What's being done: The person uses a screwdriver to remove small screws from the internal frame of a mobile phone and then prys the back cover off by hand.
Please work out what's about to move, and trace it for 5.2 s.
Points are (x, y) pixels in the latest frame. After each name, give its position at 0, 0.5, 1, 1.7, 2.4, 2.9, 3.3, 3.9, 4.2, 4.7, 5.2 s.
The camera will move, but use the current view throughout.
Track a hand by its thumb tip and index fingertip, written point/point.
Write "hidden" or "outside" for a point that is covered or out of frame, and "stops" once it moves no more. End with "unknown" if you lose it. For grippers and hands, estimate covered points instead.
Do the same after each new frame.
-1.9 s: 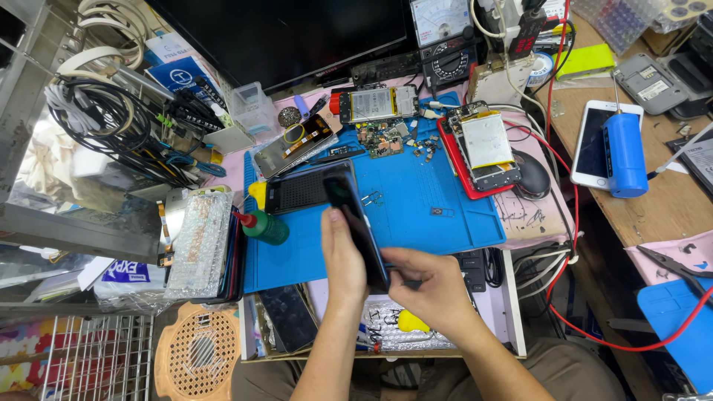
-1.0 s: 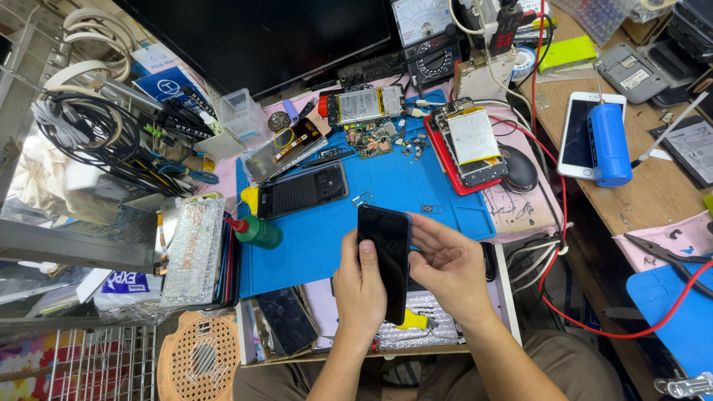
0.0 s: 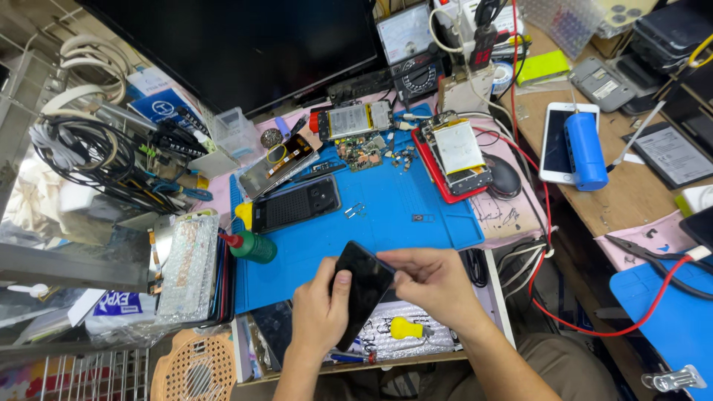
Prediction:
black-screen smartphone: (359, 290) (348, 293) (342, 299) (330, 261) (323, 255) (333, 260) (332, 260) (318, 253) (320, 247) (343, 237) (353, 239)
left hand: (346, 269)/(345, 264) (339, 275)/(330, 277) (338, 284)/(326, 279) (307, 238)/(328, 248) (299, 238)/(315, 252) (310, 243)/(325, 256) (308, 245)/(325, 255) (287, 239)/(315, 240) (285, 233)/(317, 237) (332, 255)/(327, 231) (351, 293)/(341, 240)
right hand: (395, 278)/(380, 253) (388, 296)/(367, 262) (382, 312)/(353, 258) (362, 296)/(351, 268) (362, 310)/(347, 283) (368, 310)/(350, 281) (369, 310)/(354, 279) (365, 311)/(351, 273) (371, 305)/(356, 271) (361, 287)/(374, 236) (367, 282)/(360, 253)

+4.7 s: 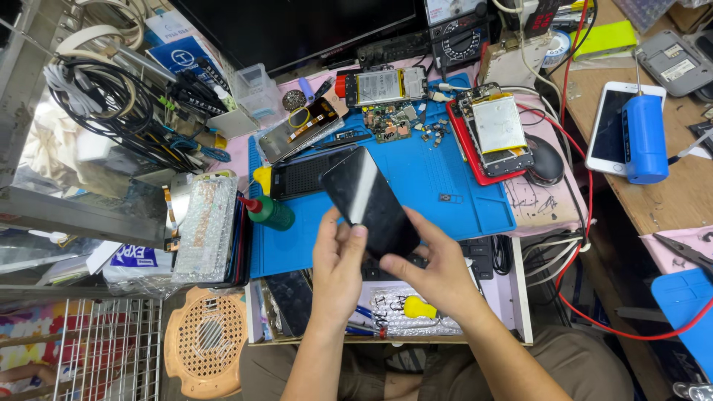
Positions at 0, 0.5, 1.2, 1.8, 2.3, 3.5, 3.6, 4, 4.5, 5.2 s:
black-screen smartphone: (371, 207) (380, 211) (379, 219) (351, 239) (351, 240) (350, 233) (354, 227) (354, 226) (381, 264) (383, 281)
left hand: (359, 225)/(354, 200) (377, 267)/(371, 211) (374, 285)/(364, 222) (347, 237)/(294, 204) (343, 222)/(316, 216) (371, 239)/(303, 187) (385, 253)/(313, 185) (375, 265)/(324, 186) (396, 323)/(372, 223) (389, 337)/(376, 235)
right hand: (385, 261)/(402, 210) (393, 256)/(386, 225) (375, 276)/(371, 237) (371, 286)/(382, 216) (393, 277)/(383, 233) (400, 283)/(382, 243) (397, 280)/(381, 241) (388, 283)/(380, 241) (405, 254)/(398, 213) (412, 248)/(401, 222)

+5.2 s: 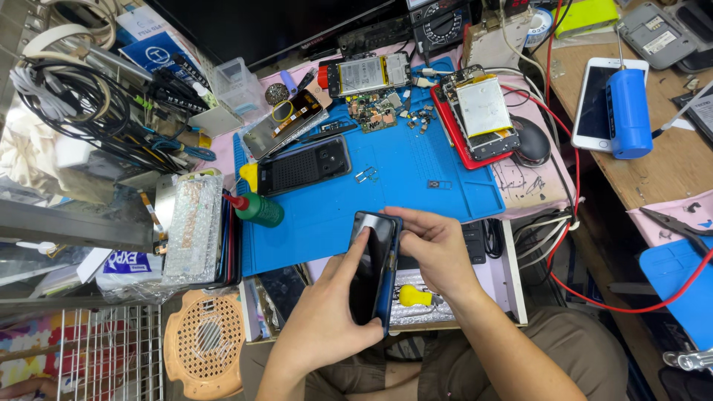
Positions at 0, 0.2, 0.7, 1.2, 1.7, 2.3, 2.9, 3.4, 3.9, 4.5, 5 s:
black-screen smartphone: (371, 271) (368, 273) (371, 265) (367, 263) (363, 270) (357, 277) (350, 276) (358, 270) (353, 272) (360, 275) (345, 267)
blue phone back cover: (389, 284) (386, 287) (389, 276) hidden hidden (366, 285) (373, 285) (369, 288) (373, 280) (380, 278) (367, 268)
left hand: (378, 326)/(361, 225) (373, 329)/(359, 231) (373, 320)/(347, 229) (370, 316)/(327, 228) (360, 329)/(322, 234) (340, 331)/(339, 254) (333, 310)/(350, 259) (358, 295)/(358, 253) (355, 296)/(355, 253) (371, 305)/(359, 256) (352, 293)/(338, 253)
right hand: (399, 236)/(387, 211) (404, 235)/(389, 212) (409, 229)/(396, 209) (410, 232)/(402, 204) (412, 237)/(404, 207) (390, 251)/(389, 211) (387, 248)/(390, 213) (380, 251)/(380, 227) (365, 280)/(368, 251) (371, 276)/(373, 254) (369, 278)/(384, 219)

